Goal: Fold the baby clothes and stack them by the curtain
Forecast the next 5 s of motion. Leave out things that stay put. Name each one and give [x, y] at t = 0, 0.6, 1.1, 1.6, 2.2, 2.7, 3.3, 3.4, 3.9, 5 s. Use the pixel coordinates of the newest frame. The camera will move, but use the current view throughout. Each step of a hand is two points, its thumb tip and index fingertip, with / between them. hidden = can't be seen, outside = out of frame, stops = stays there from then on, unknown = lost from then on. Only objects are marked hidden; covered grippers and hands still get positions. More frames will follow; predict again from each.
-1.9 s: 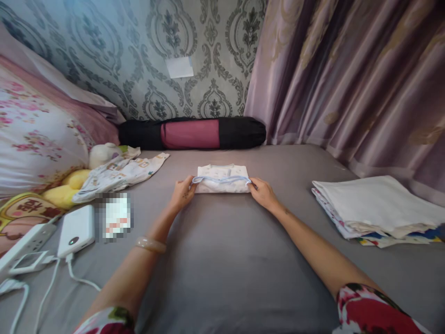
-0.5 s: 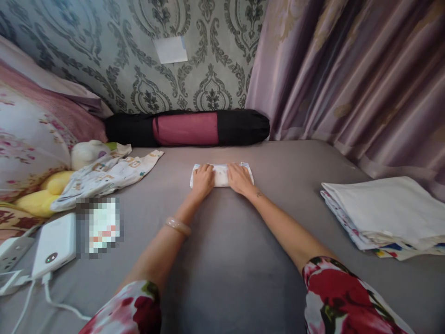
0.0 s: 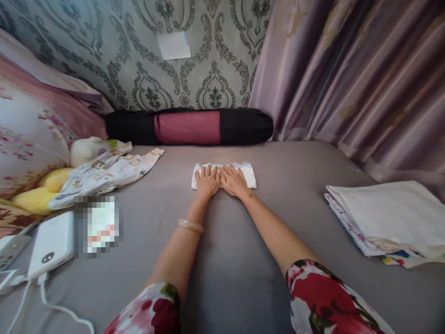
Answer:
left hand: [219, 174]/[217, 168] [216, 173]/[210, 167] [211, 173]/[206, 167] [206, 172]/[201, 165] [204, 172]/[199, 166] [214, 174]/[212, 169] [191, 171]/[192, 166] [192, 171]/[192, 166] [190, 172]/[190, 166] [183, 172]/[184, 168]
right hand: [222, 176]/[220, 168] [223, 176]/[225, 168] [230, 173]/[232, 165] [236, 171]/[241, 163] [241, 170]/[246, 163] [232, 172]/[236, 166] [219, 173]/[221, 166] [220, 173]/[221, 167] [212, 175]/[213, 167] [191, 177]/[193, 169]

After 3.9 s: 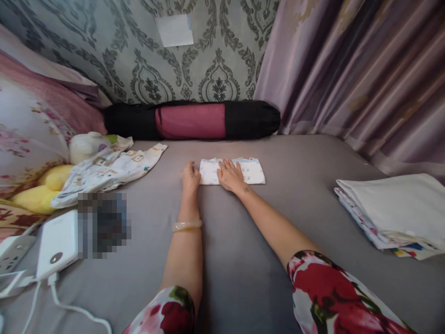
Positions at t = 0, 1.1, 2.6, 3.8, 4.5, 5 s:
left hand: [195, 168]/[194, 162] [188, 168]/[188, 164] [132, 220]/[115, 224] [215, 186]/[212, 177] [224, 176]/[220, 171] [228, 172]/[222, 166]
right hand: [218, 170]/[219, 162] [198, 173]/[198, 165] unknown

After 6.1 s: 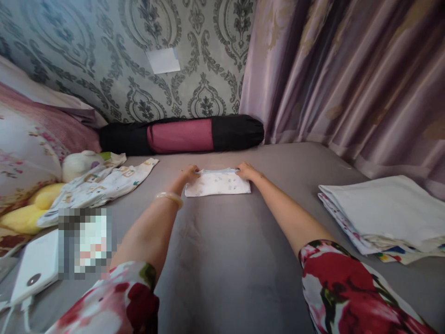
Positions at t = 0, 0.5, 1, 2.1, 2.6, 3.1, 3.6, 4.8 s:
white baby garment with blue trim: [218, 183] [218, 182] [224, 207] [224, 224] stops
left hand: [201, 175]/[200, 173] [194, 174]/[195, 171] [189, 202]/[194, 199] [221, 216]/[222, 203] [219, 217]/[219, 203] [216, 218]/[216, 203] [212, 220]/[210, 203] [196, 220]/[198, 206]
right hand: [237, 173]/[235, 172] [242, 170]/[240, 169] [263, 201]/[255, 200] [224, 218]/[222, 202] [223, 217]/[220, 202] [221, 219]/[219, 203] [225, 220]/[228, 202] [234, 216]/[235, 199]

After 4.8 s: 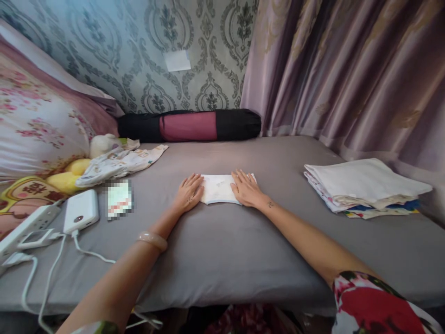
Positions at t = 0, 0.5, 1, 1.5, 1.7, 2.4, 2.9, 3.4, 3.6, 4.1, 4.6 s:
left hand: [202, 187]/[204, 179] [201, 189]/[201, 176] [201, 188]/[196, 173] [196, 183]/[197, 174] [194, 183]/[196, 173] [195, 180]/[197, 174] [203, 188]/[207, 180] [209, 192]/[209, 181] [209, 193]/[208, 181] unknown
right hand: [233, 185]/[234, 174] [227, 185]/[228, 175] [218, 186]/[218, 177] [209, 187]/[211, 176] [207, 186]/[209, 177] [197, 186]/[199, 176] [208, 187]/[208, 178] [220, 186]/[222, 175] [220, 186]/[222, 176] [234, 185]/[237, 176] [255, 174]/[251, 175]

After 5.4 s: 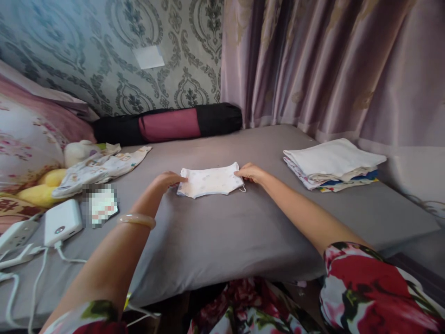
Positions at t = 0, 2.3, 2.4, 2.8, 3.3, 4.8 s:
white baby garment with blue trim: [211, 182] [316, 162] [314, 162] [307, 160] stops
left hand: [192, 182]/[180, 182] [311, 158]/[307, 165] [308, 158]/[303, 165] [249, 166]/[245, 170] [210, 170]/[208, 171] [202, 168]/[205, 167]
right hand: [235, 175]/[237, 177] [372, 141]/[369, 139] unknown

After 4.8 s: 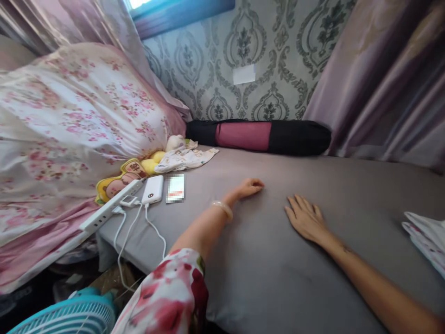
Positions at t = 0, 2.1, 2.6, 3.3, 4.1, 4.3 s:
white baby garment with orange cartoon print: [192, 158] [255, 159] [294, 142] [283, 170] [280, 185] [278, 184]
left hand: [260, 188]/[264, 188] [257, 132]/[257, 132] [325, 101]/[321, 90] [273, 138]/[260, 136] [273, 165]/[270, 167] [265, 165]/[261, 167]
right hand: [288, 208]/[289, 199] [288, 208]/[288, 199] [292, 201]/[300, 185] [327, 174]/[335, 170] [288, 182]/[286, 172] [292, 178]/[286, 173]

